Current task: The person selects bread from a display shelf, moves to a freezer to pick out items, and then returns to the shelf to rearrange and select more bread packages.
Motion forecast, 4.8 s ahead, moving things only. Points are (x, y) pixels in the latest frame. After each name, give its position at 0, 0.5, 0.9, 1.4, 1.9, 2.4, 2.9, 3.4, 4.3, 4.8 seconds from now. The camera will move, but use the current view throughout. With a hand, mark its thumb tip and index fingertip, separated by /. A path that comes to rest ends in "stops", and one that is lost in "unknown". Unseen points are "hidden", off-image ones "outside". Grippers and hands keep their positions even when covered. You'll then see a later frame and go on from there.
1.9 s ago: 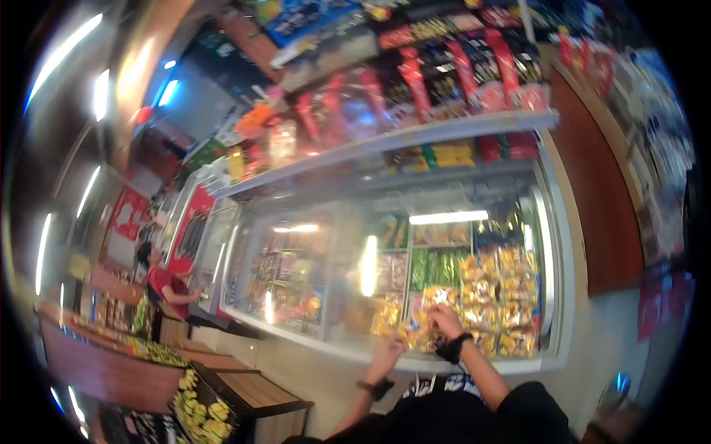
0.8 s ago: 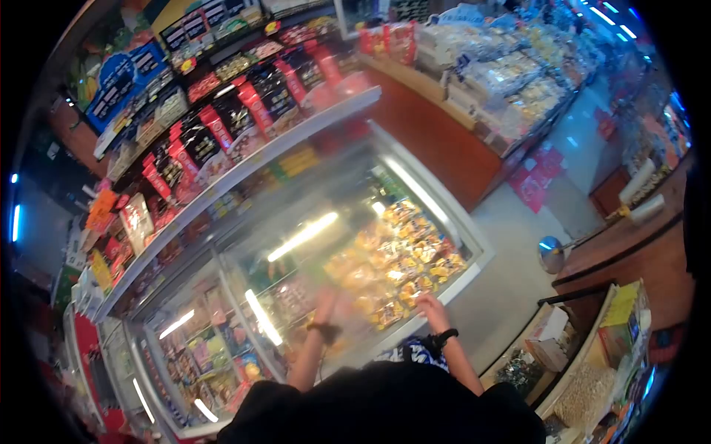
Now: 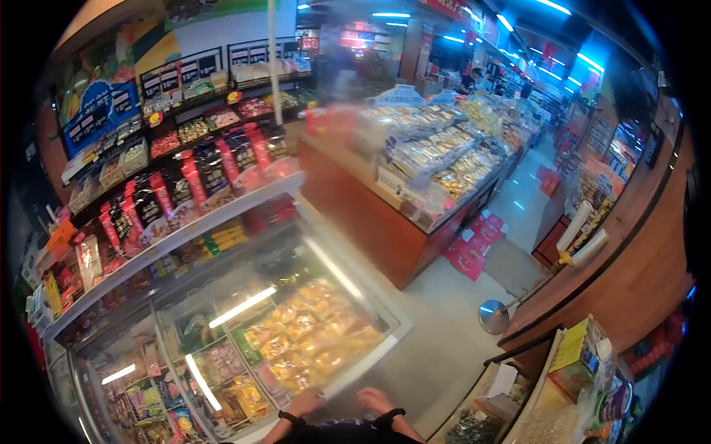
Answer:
yellow wrapped bread packet: hidden hidden hidden hidden hidden hidden hidden hidden (460, 200) (464, 235)
left hand: (326, 400)/(323, 396) (409, 373)/(404, 371) (452, 327)/(448, 329) (471, 270)/(469, 271) (473, 234)/(470, 235) (466, 206)/(461, 203) (449, 181)/(447, 178) (452, 182)/(447, 177) (452, 197)/(449, 199) (462, 241)/(459, 245)
right hand: (362, 396)/(359, 395) (436, 370)/(432, 370) (466, 340)/(461, 342) (481, 291)/(478, 294) (483, 257)/(482, 261) (480, 214)/(477, 216) (459, 196)/(457, 199) (454, 189)/(448, 190) (463, 199)/(461, 201) (462, 228)/(461, 231)

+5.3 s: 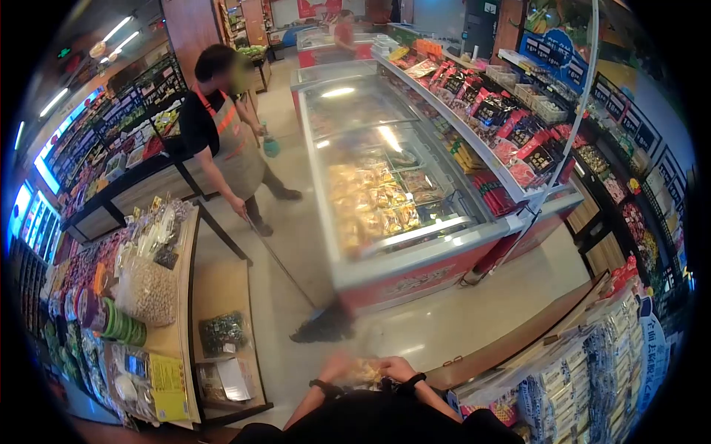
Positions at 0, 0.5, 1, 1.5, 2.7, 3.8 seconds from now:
yellow wrapped bread packet: (366, 371) (362, 284) (386, 224) (418, 200) hidden hidden
left hand: (353, 360)/(349, 353) (347, 274)/(343, 268) (376, 213)/(378, 209) (414, 193)/(417, 192) (366, 309)/(370, 309) (490, 440)/(490, 443)
right hand: (379, 371)/(376, 366) (374, 288)/(371, 288) (392, 236)/(392, 232) (417, 207)/(425, 208) (360, 346)/(359, 344) (441, 437)/(443, 433)

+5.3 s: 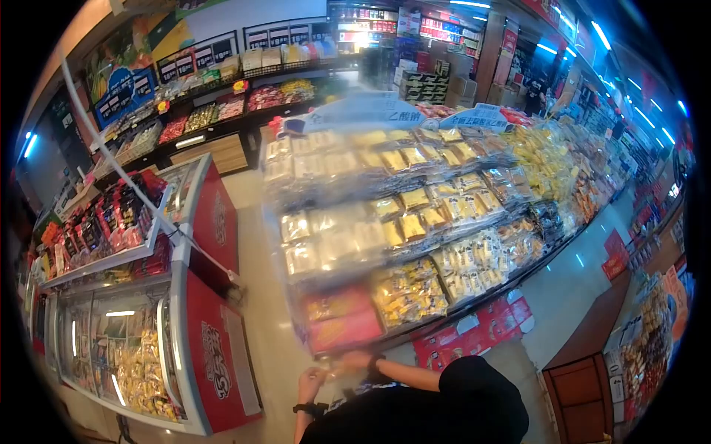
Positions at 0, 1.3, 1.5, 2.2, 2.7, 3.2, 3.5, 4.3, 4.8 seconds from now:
yellow wrapped bread packet: (327, 367) (153, 414) (142, 393) (125, 343) (125, 344) hidden hidden hidden hidden
left hand: (324, 374)/(322, 372) (152, 422)/(150, 418) (139, 398)/(137, 392) (123, 349)/(122, 342) (124, 353)/(123, 343) (139, 398)/(140, 394) (191, 430)/(195, 427) outside/(304, 443) (327, 378)/(325, 363)
right hand: (340, 368)/(341, 369) (159, 413)/(160, 413) (151, 392)/(149, 390) (128, 353)/(130, 348) (129, 355)/(130, 348) (170, 415)/(169, 414) outside outside (354, 398)/(352, 397)

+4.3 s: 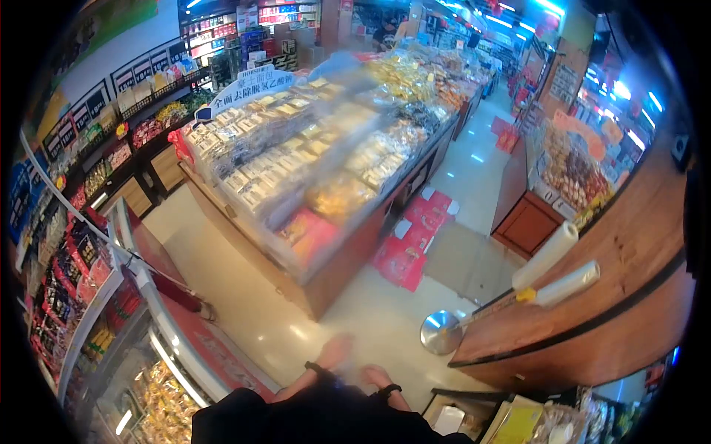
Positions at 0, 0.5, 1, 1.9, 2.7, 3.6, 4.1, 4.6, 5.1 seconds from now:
yellow wrapped bread packet: hidden hidden hidden (314, 245) (295, 404) outside (139, 417) (136, 405) (133, 405)
left hand: (350, 345)/(351, 338) (326, 263)/(316, 252) (304, 233)/(292, 232) (313, 251)/(313, 256) (302, 414)/(304, 410) outside (135, 424)/(131, 420) (132, 413)/(129, 410) (131, 416)/(127, 413)
right hand: (363, 369)/(359, 368) (356, 279)/(354, 282) (322, 237)/(321, 239) (323, 242)/(321, 245) (287, 398)/(291, 401) outside (147, 419)/(141, 406) (141, 407)/(137, 397) (141, 405)/(140, 399)

